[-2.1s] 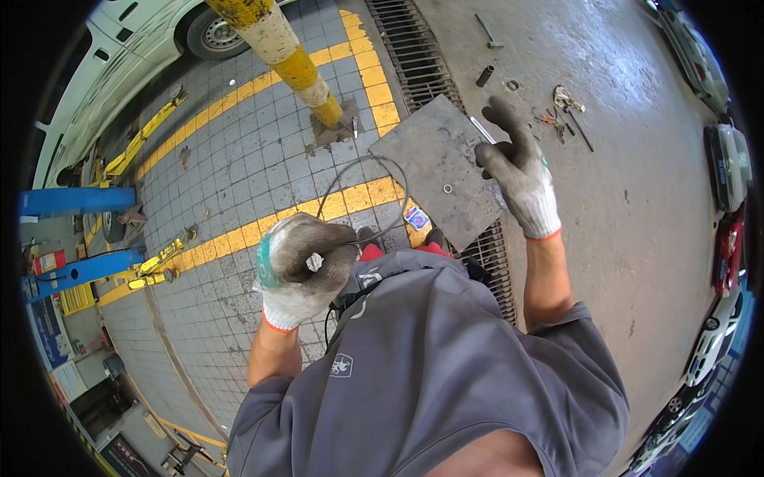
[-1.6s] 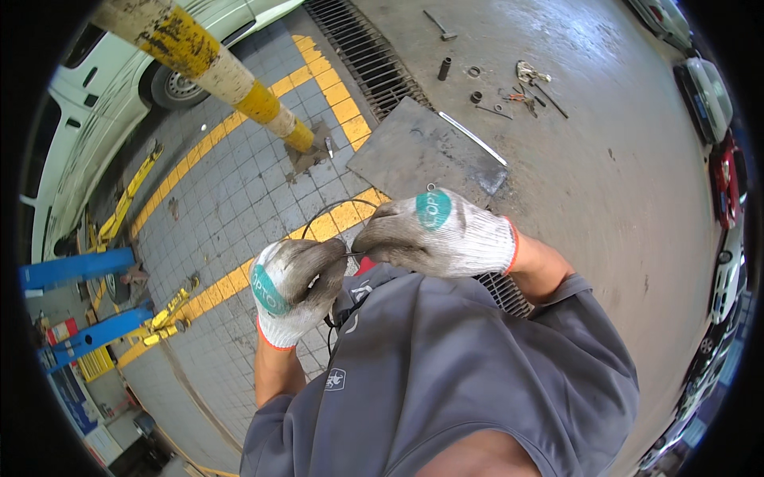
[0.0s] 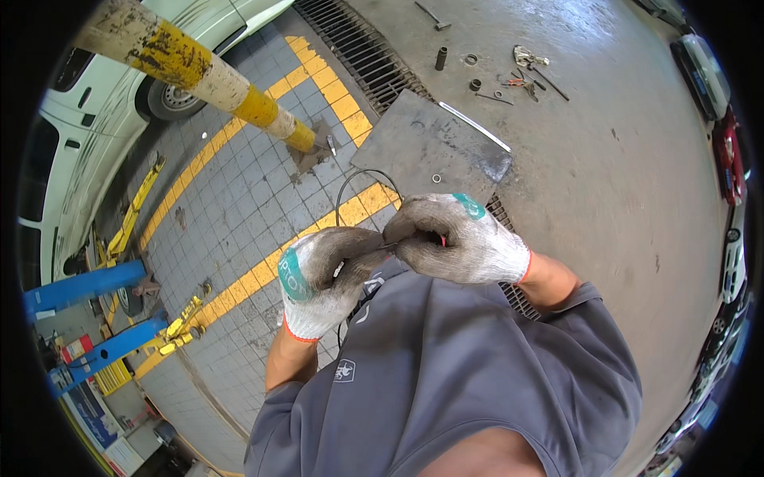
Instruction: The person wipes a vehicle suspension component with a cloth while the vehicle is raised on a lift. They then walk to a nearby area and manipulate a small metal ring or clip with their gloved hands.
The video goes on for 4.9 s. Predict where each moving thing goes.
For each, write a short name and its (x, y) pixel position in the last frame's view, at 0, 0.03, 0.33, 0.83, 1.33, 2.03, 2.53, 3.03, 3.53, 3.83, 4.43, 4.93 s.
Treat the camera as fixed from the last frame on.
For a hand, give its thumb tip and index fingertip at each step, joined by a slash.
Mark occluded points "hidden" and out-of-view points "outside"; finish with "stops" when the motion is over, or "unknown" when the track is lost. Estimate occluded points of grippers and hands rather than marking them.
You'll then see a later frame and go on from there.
thin black ring: (369, 210) (369, 211) (367, 213) (364, 214) (361, 225) (376, 215) (374, 212) (377, 216) (380, 216) (375, 225) (374, 226) (370, 213)
left hand: (379, 249)/(377, 240) (378, 253)/(375, 245) (377, 266)/(381, 250) (366, 274)/(373, 249) (358, 268)/(358, 246) (378, 264)/(383, 239) (375, 263)/(376, 238) (379, 273)/(379, 251) (382, 277)/(382, 251) (383, 278)/(384, 255) (380, 276)/(385, 254) (363, 269)/(359, 253)
right hand: (412, 248)/(399, 235) (411, 252)/(398, 240) (413, 250)/(400, 243) (416, 255)/(395, 246) (416, 243)/(404, 233) (406, 250)/(397, 237) (404, 249)/(395, 234) (414, 252)/(398, 242) (411, 254)/(401, 246) (414, 258)/(399, 255) (414, 255)/(398, 252) (441, 185)/(415, 172)

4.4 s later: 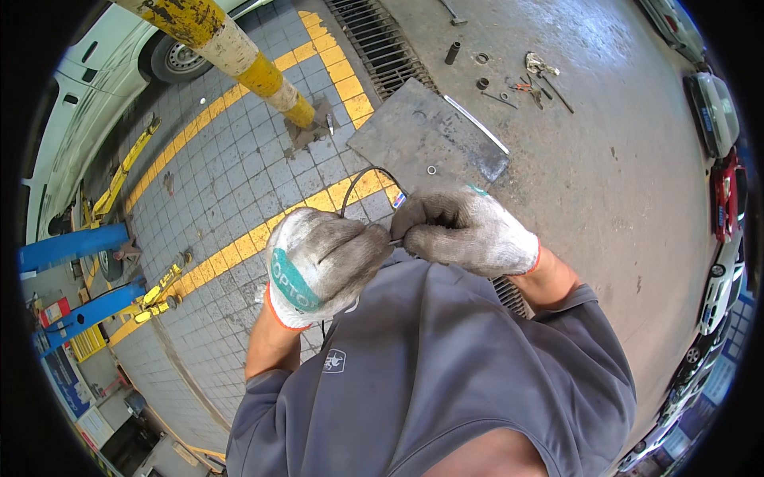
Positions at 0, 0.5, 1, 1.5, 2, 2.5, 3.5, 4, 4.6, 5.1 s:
thin black ring: (374, 205) (370, 191) (367, 175) (381, 219) (384, 211) (380, 217) (392, 206) (374, 239) (385, 235) (392, 252)
left hand: (373, 259)/(383, 236) (355, 250)/(355, 232) (361, 235)/(360, 223) (356, 204)/(329, 155) (372, 214)/(370, 199) (350, 208)/(360, 220) (373, 217)/(375, 202) (376, 225)/(384, 229) (361, 218)/(373, 227) (374, 222)/(383, 230)
right hand: (412, 240)/(395, 235) (449, 171)/(423, 156) (423, 220)/(401, 189) (419, 191)/(414, 226) (407, 206)/(394, 185) (409, 206)/(401, 191) (417, 206)/(409, 185) (405, 227)/(397, 214) (416, 217)/(407, 203) (405, 228)/(390, 211)

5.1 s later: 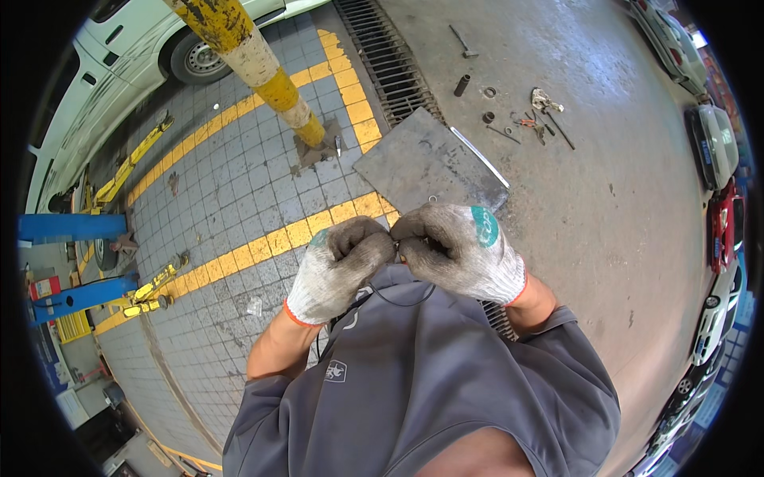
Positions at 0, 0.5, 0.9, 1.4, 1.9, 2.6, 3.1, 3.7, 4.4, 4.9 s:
thin black ring: (399, 271) (403, 276) (407, 279) (402, 277) (364, 255) (379, 230) (388, 233) (377, 223) (389, 228) (390, 229)
left hand: (384, 242)/(391, 250) (378, 238)/(384, 252) (382, 244)/(386, 255) (378, 247)/(384, 255) (319, 217)/(330, 226) (345, 208)/(327, 176) (369, 223)/(373, 201) (368, 222)/(373, 203) (382, 234)/(379, 210) (380, 233)/(377, 220)
right hand: (412, 249)/(400, 233) (411, 255)/(402, 243) (420, 253)/(400, 243) (415, 252)/(399, 243) (451, 180)/(434, 180) (405, 215)/(393, 212) (401, 225)/(390, 202) (392, 233)/(384, 210) (404, 230)/(388, 209) (396, 240)/(395, 225)

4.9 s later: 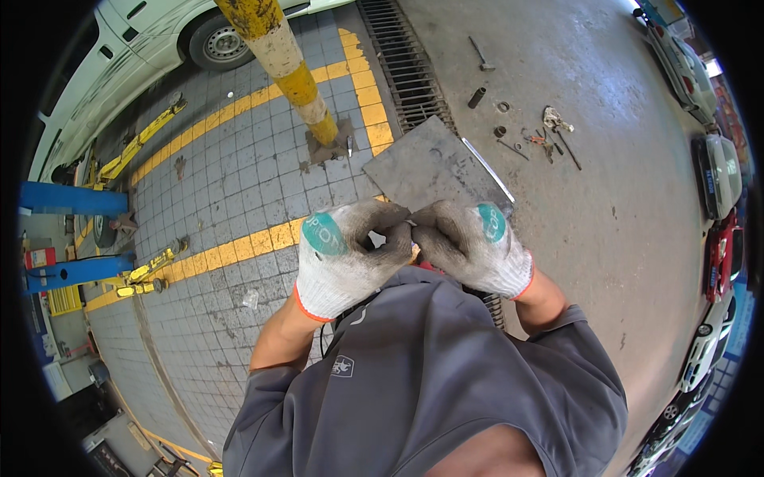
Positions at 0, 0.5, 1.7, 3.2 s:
thin black ring: (413, 230) (421, 252) (432, 277) (433, 233)
left hand: (403, 233)/(402, 220) (407, 245)/(409, 229) (406, 253)/(413, 240) (393, 241)/(399, 233)
right hand: (418, 241)/(418, 227) (431, 237)/(428, 242) (445, 229)/(441, 255) (479, 210)/(475, 246)

